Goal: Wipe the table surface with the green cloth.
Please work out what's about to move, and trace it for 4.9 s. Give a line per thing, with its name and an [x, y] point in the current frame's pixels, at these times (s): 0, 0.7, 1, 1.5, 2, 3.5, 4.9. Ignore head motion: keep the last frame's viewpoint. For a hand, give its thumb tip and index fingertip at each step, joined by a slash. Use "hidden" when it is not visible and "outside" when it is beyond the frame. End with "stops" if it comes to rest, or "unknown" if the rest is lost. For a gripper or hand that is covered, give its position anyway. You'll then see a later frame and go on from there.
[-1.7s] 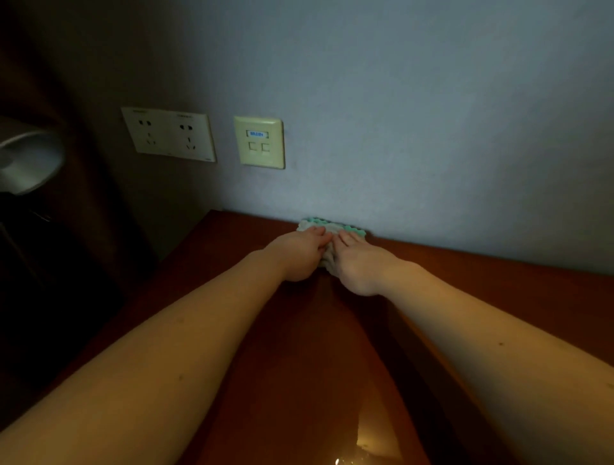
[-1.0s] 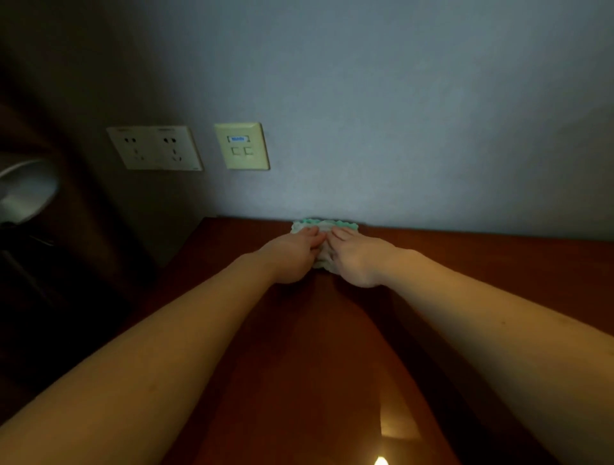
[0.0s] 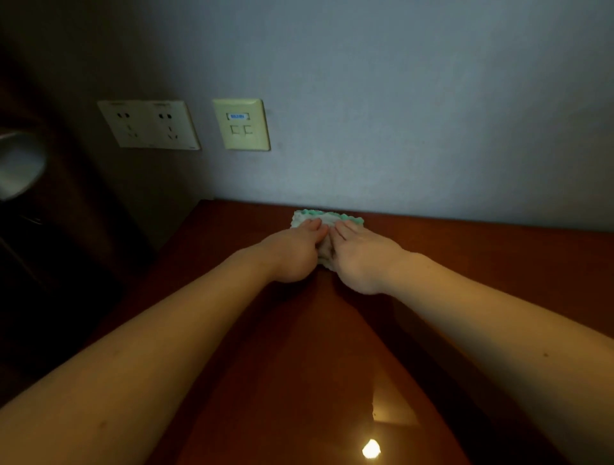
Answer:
green and white cloth: [326, 237] [327, 235] [326, 233] [322, 231] [330, 247] [324, 276] [311, 289]
left hand: [312, 247]/[322, 218] [320, 244]/[322, 215] [316, 241]/[317, 215] [311, 242]/[313, 213] [318, 262]/[322, 228] [317, 292]/[319, 255] [302, 305]/[310, 266]
right hand: [331, 253]/[330, 222] [333, 245]/[333, 216] [335, 244]/[334, 215] [332, 244]/[331, 215] [334, 265]/[334, 230] [331, 299]/[330, 257] [317, 318]/[317, 273]

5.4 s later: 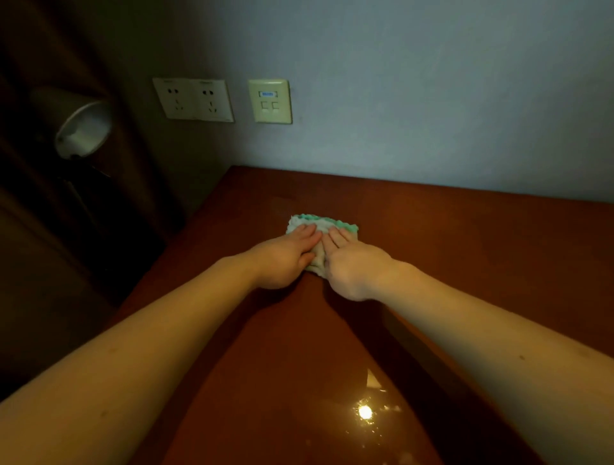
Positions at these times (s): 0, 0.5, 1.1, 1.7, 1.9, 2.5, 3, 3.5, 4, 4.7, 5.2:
green and white cloth: [321, 243] [319, 240] [320, 240] [318, 255] [317, 255] [310, 250] [309, 251] [309, 268] [308, 284] [306, 269] [309, 293]
left hand: [313, 252]/[318, 225] [314, 248]/[317, 222] [313, 251]/[320, 222] [313, 269]/[320, 238] [310, 268]/[317, 236] [304, 260]/[309, 231] [304, 260]/[308, 231] [301, 281]/[307, 248] [301, 298]/[308, 262] [301, 281]/[304, 248] [296, 311]/[309, 268]
right hand: [327, 261]/[325, 229] [321, 258]/[323, 225] [326, 259]/[324, 225] [327, 274]/[323, 239] [324, 275]/[321, 240] [316, 268]/[315, 235] [314, 268]/[314, 234] [316, 290]/[314, 252] [313, 308]/[311, 264] [312, 286]/[311, 250] [315, 319]/[313, 274]

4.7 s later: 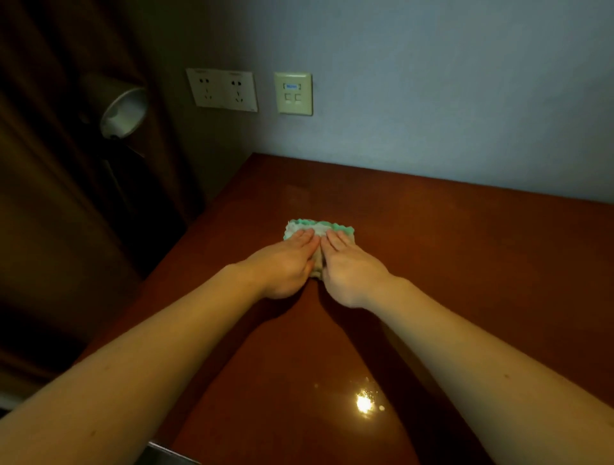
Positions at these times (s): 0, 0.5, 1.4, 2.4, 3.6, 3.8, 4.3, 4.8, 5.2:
green and white cloth: [319, 246] [321, 267] [320, 300] [319, 297] [313, 340] [314, 345] [310, 352] [307, 370] [304, 370]
left hand: [314, 257]/[318, 229] [309, 282]/[322, 246] [311, 315]/[320, 276] [307, 312]/[316, 275] [308, 348]/[314, 306] [308, 353]/[318, 329] [299, 363]/[306, 343] [297, 380]/[305, 360] [294, 380]/[302, 363]
right hand: [324, 261]/[324, 230] [326, 289]/[326, 250] [322, 323]/[324, 281] [322, 326]/[319, 278] [316, 363]/[314, 310] [317, 366]/[316, 348] [314, 376]/[317, 368] [316, 398]/[320, 385] [312, 395]/[317, 379]

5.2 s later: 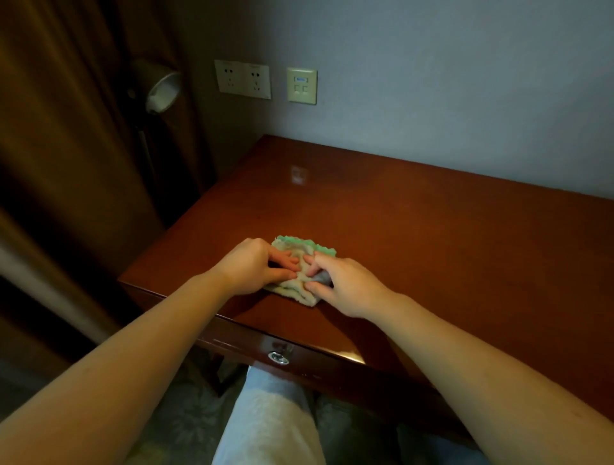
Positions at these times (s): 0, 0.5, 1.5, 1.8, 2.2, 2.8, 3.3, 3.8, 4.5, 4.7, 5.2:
green and white cloth: [301, 270] [300, 271] [292, 302] [292, 295] [286, 315] [309, 336] [336, 344] [348, 339] [356, 309] [356, 325] [352, 309]
left hand: [294, 276]/[300, 267] [293, 275]/[298, 266] [284, 313]/[292, 300] [282, 305]/[289, 295] [276, 328]/[285, 314] [301, 351]/[309, 334] [330, 357]/[338, 341] [343, 350]/[350, 336] [355, 314]/[358, 303] [353, 334]/[356, 320] [339, 312]/[351, 300]
right hand: [306, 285]/[310, 276] [303, 282]/[304, 274] [298, 317]/[298, 299] [296, 308]/[296, 298] [292, 329]/[290, 310] [317, 355]/[319, 347] [347, 366]/[349, 362] [359, 360]/[364, 361] [366, 319]/[371, 322] [368, 345]/[374, 346] [365, 323]/[358, 313]

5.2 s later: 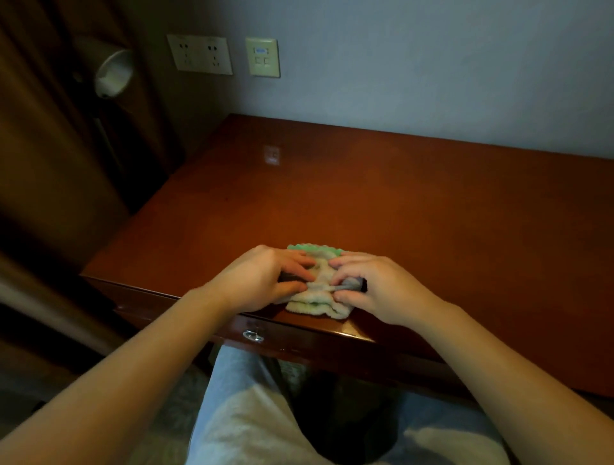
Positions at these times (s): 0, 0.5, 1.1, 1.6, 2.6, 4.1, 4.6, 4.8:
green and white cloth: [319, 281] [320, 266] [322, 283] [328, 261] [322, 252] [320, 227] [325, 240] [325, 225]
left hand: [307, 285]/[318, 272] [313, 271]/[317, 260] [309, 286]/[315, 277] [319, 265]/[322, 257] [313, 254]/[316, 247] [313, 226]/[315, 223] [318, 238]/[320, 235] [319, 222]/[321, 220]
right hand: [333, 293]/[326, 284] [336, 276]/[335, 273] [336, 300]/[338, 299] [339, 270]/[340, 269] [331, 265]/[334, 264] [329, 235]/[330, 236] [334, 252]/[334, 252] [333, 231]/[333, 231]

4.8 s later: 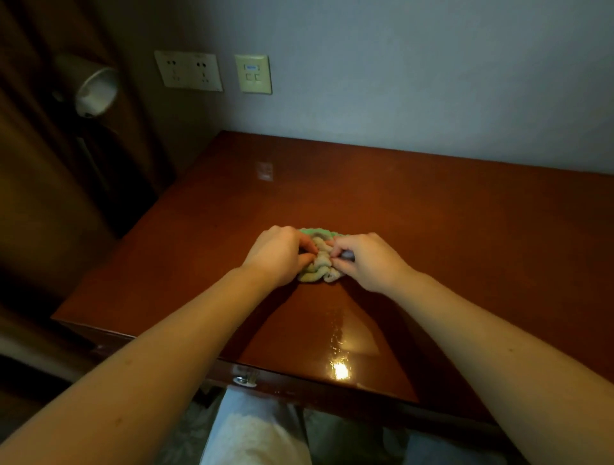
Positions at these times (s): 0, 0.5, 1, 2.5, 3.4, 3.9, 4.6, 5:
green and white cloth: [321, 255] [324, 256] [324, 255] [325, 243] [328, 219] [327, 218] [330, 212] [332, 207]
left hand: [314, 252]/[316, 249] [315, 255]/[318, 252] [317, 251]/[318, 248] [323, 242]/[323, 240] [325, 216]/[322, 217] [325, 216]/[321, 218] [330, 210]/[326, 213] [331, 206]/[328, 208]
right hand: [330, 261]/[330, 261] [336, 265]/[335, 267] [335, 263]/[334, 264] [334, 252]/[334, 252] [332, 226]/[335, 226] [331, 225]/[334, 226] [334, 219]/[338, 221] [335, 214]/[339, 215]

